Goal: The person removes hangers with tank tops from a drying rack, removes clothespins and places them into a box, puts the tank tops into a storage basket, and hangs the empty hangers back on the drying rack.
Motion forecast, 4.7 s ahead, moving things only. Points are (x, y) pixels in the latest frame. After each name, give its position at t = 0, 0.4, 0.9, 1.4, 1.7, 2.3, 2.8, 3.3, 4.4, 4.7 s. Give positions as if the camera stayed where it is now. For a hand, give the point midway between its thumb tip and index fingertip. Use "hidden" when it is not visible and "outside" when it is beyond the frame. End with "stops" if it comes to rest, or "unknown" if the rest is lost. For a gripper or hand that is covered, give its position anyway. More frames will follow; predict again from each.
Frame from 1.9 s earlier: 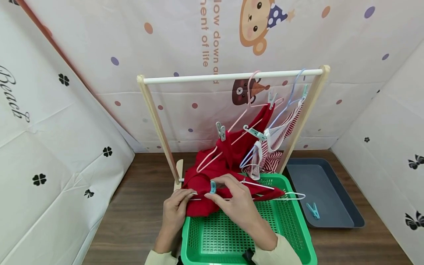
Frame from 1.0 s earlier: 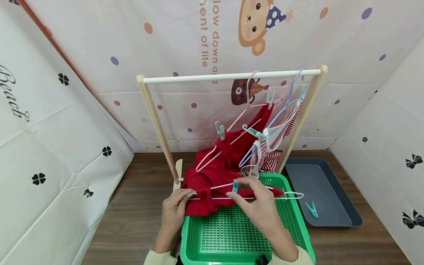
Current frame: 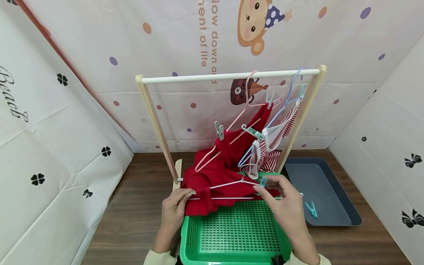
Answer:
blue clothespin: (263, 182) (281, 178) (299, 175) (315, 178) (324, 180) (327, 191) (327, 201) (326, 207) (325, 212) (325, 212)
right hand: (262, 186) (281, 180) (300, 176) (317, 179) (328, 182) (332, 194) (334, 206) (333, 213) (330, 195) (328, 186)

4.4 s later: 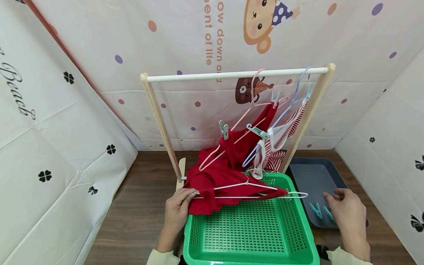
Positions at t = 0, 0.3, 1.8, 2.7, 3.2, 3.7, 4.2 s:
left hand: (197, 194) (197, 194) (197, 195) (195, 191) (200, 191) (210, 194) (208, 194)
right hand: (336, 196) (334, 187) (277, 192) stops

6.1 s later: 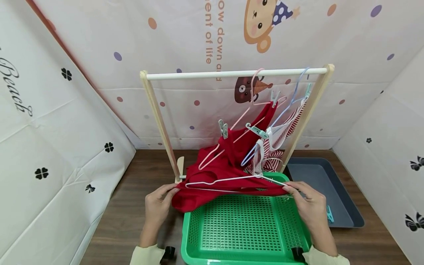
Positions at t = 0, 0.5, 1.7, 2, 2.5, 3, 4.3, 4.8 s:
white wire hanger: (250, 184) (250, 184) (250, 185) (251, 186) (246, 189) (241, 190) (237, 192) (230, 191)
left hand: (179, 189) (181, 191) (190, 194) (188, 191) (195, 192) (200, 199) (197, 196) (190, 196)
right hand: (288, 188) (286, 188) (286, 189) (284, 189) (280, 190) (276, 190) (279, 192) (285, 190)

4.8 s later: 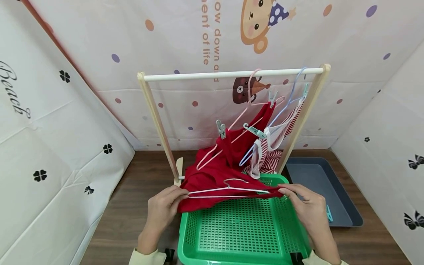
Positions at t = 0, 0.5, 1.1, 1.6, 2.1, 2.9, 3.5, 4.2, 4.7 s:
white wire hanger: (229, 191) (221, 190) (212, 189) (209, 188) (208, 187) (205, 187) (197, 189) (182, 191) (177, 188)
left hand: (188, 196) (183, 195) (174, 196) (171, 198) (171, 197) (169, 199) (160, 204) (144, 213) (141, 212)
right hand: (283, 189) (291, 188) (296, 187) (289, 188) (286, 190) (283, 192) (268, 189) (252, 190) (233, 182)

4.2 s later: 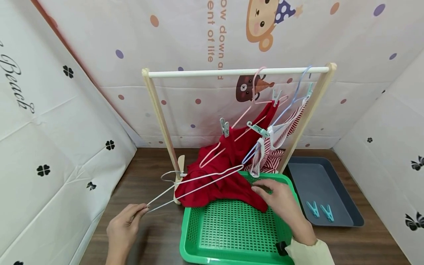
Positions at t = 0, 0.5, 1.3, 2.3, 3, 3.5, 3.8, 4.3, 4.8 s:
white wire hanger: (184, 188) (179, 186) (177, 183) (172, 179) (175, 178) (173, 177) stops
right hand: (254, 189) (235, 181) (227, 174) (232, 174) (222, 172) (231, 159) (227, 172) (217, 171) (234, 162)

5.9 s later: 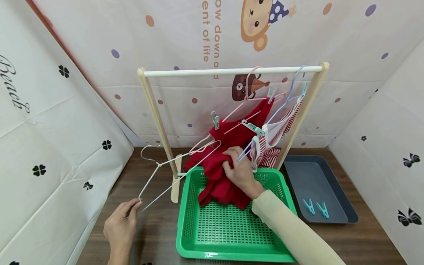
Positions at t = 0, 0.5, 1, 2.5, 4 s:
white wire hanger: (167, 174) (170, 178) (165, 181) (177, 171) (176, 170)
red tank top: (222, 185) (220, 191) stops
left hand: (139, 203) (140, 205) (133, 211) (150, 209) (151, 208)
right hand: (226, 158) (216, 169) (216, 170) (217, 166) (220, 163)

